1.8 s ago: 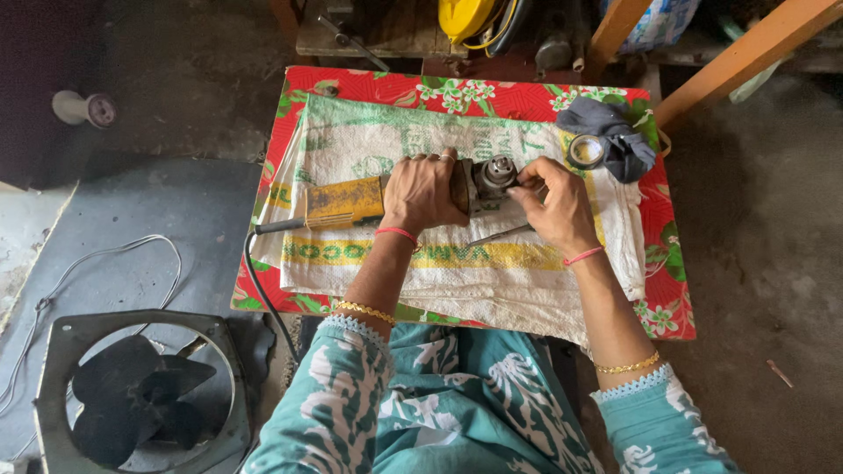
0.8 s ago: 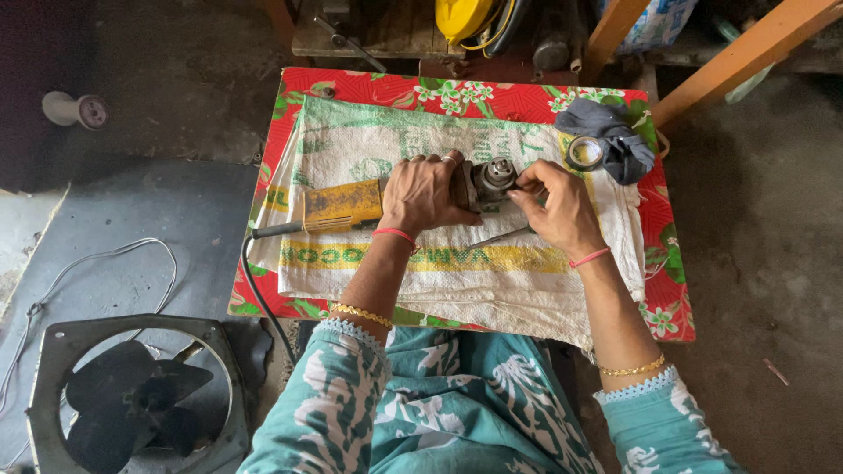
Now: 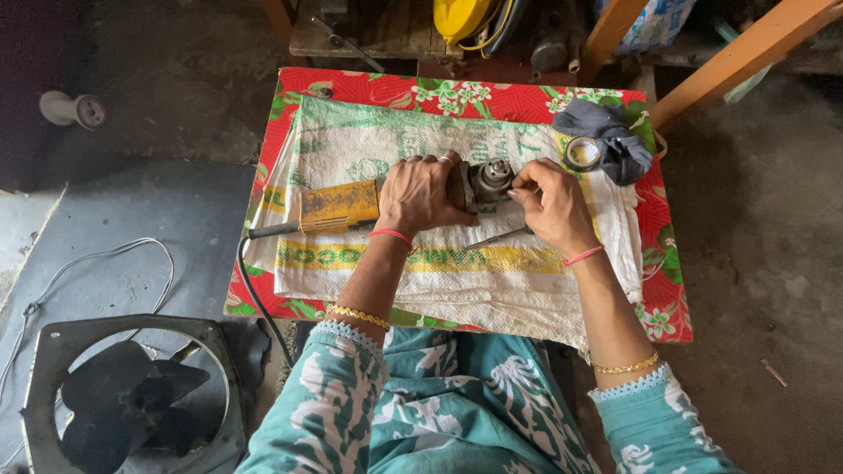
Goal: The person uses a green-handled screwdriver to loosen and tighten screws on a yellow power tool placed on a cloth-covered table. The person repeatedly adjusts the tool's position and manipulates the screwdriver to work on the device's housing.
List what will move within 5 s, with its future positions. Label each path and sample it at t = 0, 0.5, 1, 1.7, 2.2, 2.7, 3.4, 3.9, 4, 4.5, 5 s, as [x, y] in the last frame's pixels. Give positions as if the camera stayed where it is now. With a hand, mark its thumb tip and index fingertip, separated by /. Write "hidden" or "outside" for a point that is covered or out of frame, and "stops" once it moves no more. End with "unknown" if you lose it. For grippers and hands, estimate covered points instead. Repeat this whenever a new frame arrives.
long dark screw: [510, 190] [511, 189] [511, 191] [511, 189] [511, 190] [526, 174] [564, 194] stops
right hand: [511, 191]/[521, 184] [514, 192]/[523, 184] [511, 195]/[527, 187] [513, 192]/[522, 185] [511, 194]/[523, 184] [534, 176]/[536, 171] [584, 190]/[582, 184] [569, 183]/[571, 177] [571, 182]/[569, 177] [560, 200]/[572, 196] [554, 199]/[567, 200]

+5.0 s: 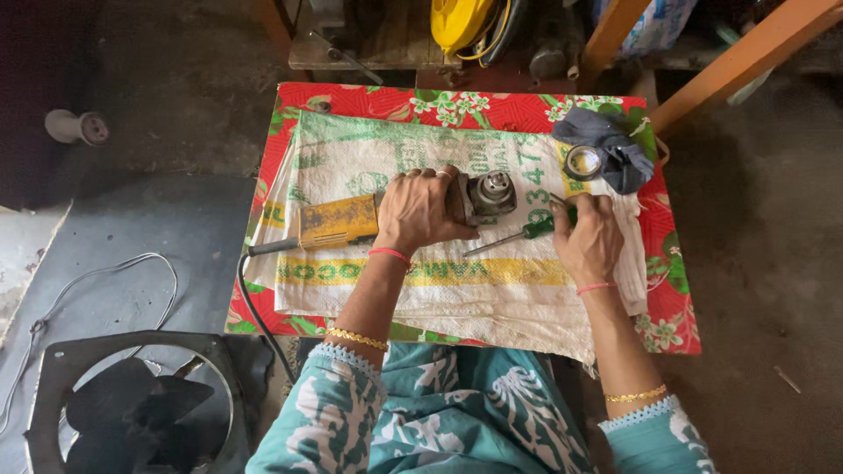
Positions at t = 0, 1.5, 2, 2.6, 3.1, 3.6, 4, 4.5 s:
left hand: [475, 237]/[453, 172] [473, 231]/[444, 175] [471, 241]/[426, 197] [468, 245]/[427, 198] [470, 246]/[429, 197] [466, 245]/[429, 198] [471, 248]/[438, 194] [473, 244]/[457, 178]
right hand: [555, 206]/[569, 207] [556, 208]/[568, 208] [565, 209]/[580, 209] [756, 435]/[755, 402] unknown

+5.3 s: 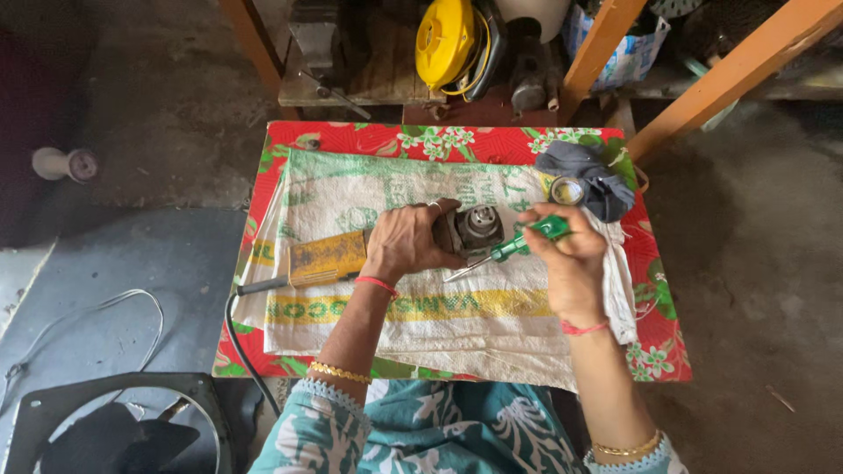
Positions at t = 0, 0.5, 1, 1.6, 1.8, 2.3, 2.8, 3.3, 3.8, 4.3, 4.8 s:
green-handled screwdriver: [507, 249] [514, 204] [502, 205] [502, 203] [491, 206] [496, 204] [486, 198] [480, 199] [478, 177] [497, 175] [479, 154]
left hand: [461, 266]/[455, 203] [465, 268]/[458, 202] [468, 268]/[459, 203] [466, 269]/[457, 203] [466, 269]/[459, 202] [466, 269]/[456, 203] [461, 267]/[452, 203] [443, 273]/[444, 212] [437, 263]/[441, 199] [445, 271]/[442, 208] [474, 258]/[442, 199]
right hand: [529, 235]/[539, 210] [520, 177]/[538, 150] [496, 177]/[513, 148] [494, 177]/[511, 149] [474, 184]/[491, 159] [474, 191]/[508, 157] [472, 190]/[482, 160] [450, 185]/[481, 157] [472, 187]/[477, 162] [486, 153]/[510, 115] [464, 169]/[470, 113]

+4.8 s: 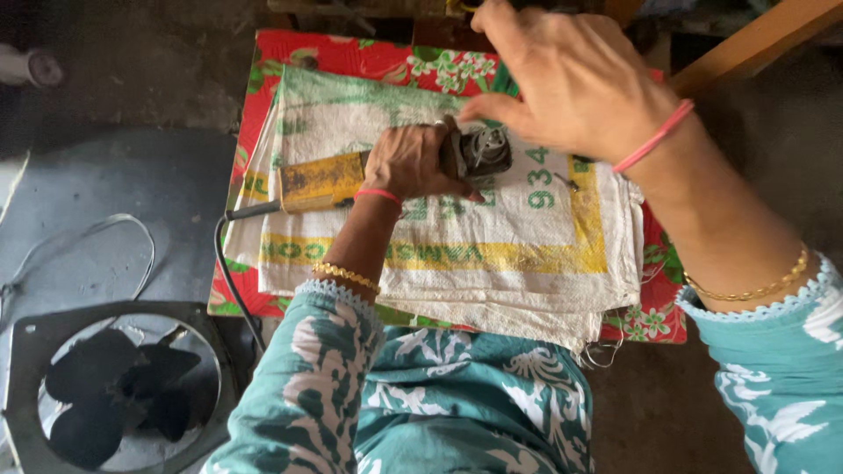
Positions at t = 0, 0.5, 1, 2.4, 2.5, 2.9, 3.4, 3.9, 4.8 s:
green-handled screwdriver: [499, 90] [500, 94] [508, 107] [507, 93] [499, 117] [496, 120] [486, 131] [492, 127] [494, 123]
right hand: [480, 106]/[494, 37] [484, 105]/[505, 49] [513, 89]/[521, 57] [471, 109]/[503, 45] [473, 87]/[517, 49] [500, 105]/[493, 69] [496, 120]/[484, 82] [490, 113]/[499, 77] [477, 99]/[518, 79]

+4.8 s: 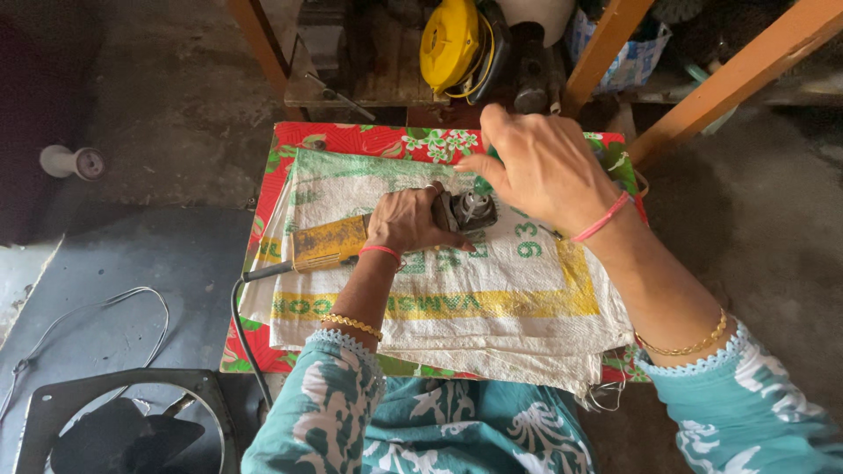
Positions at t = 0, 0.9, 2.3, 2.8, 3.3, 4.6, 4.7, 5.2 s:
green-handled screwdriver: [482, 186] [555, 193] hidden hidden hidden hidden hidden hidden
left hand: [470, 252]/[438, 198] [469, 253]/[436, 196] [463, 233]/[440, 180] [462, 250]/[460, 210] [462, 255]/[458, 218] [387, 192]/[367, 205] stops
right hand: [466, 167]/[500, 148] [570, 193]/[585, 192] [478, 237]/[498, 192] [473, 238]/[494, 192] [475, 239]/[492, 196] [452, 223]/[484, 195] [455, 221]/[487, 193] [460, 217]/[491, 188]

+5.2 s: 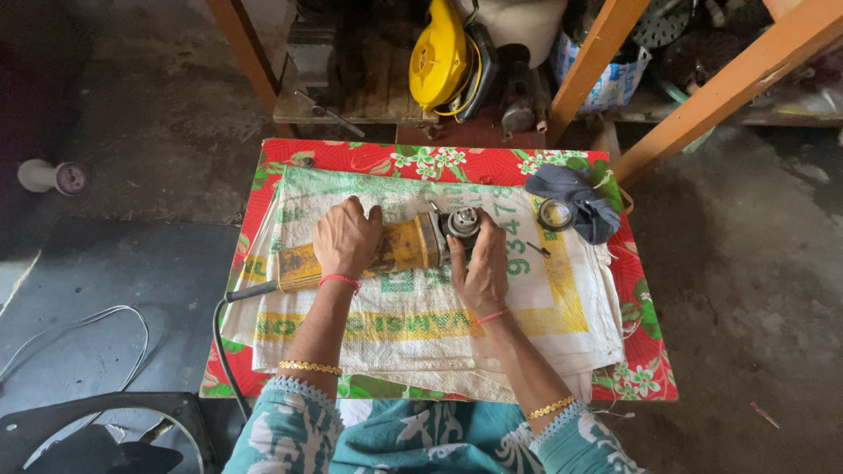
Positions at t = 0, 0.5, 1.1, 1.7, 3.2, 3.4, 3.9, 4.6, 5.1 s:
green-handled screwdriver: hidden hidden hidden hidden [534, 246] [533, 222] [485, 205] [472, 201] [471, 199]
right hand: [449, 232]/[479, 204] [468, 231]/[493, 203] [454, 242]/[457, 236] [466, 239]/[459, 236] [551, 241]/[562, 228] [543, 201]/[567, 176] [481, 183]/[500, 145] [466, 177]/[486, 140] [461, 171]/[477, 137]

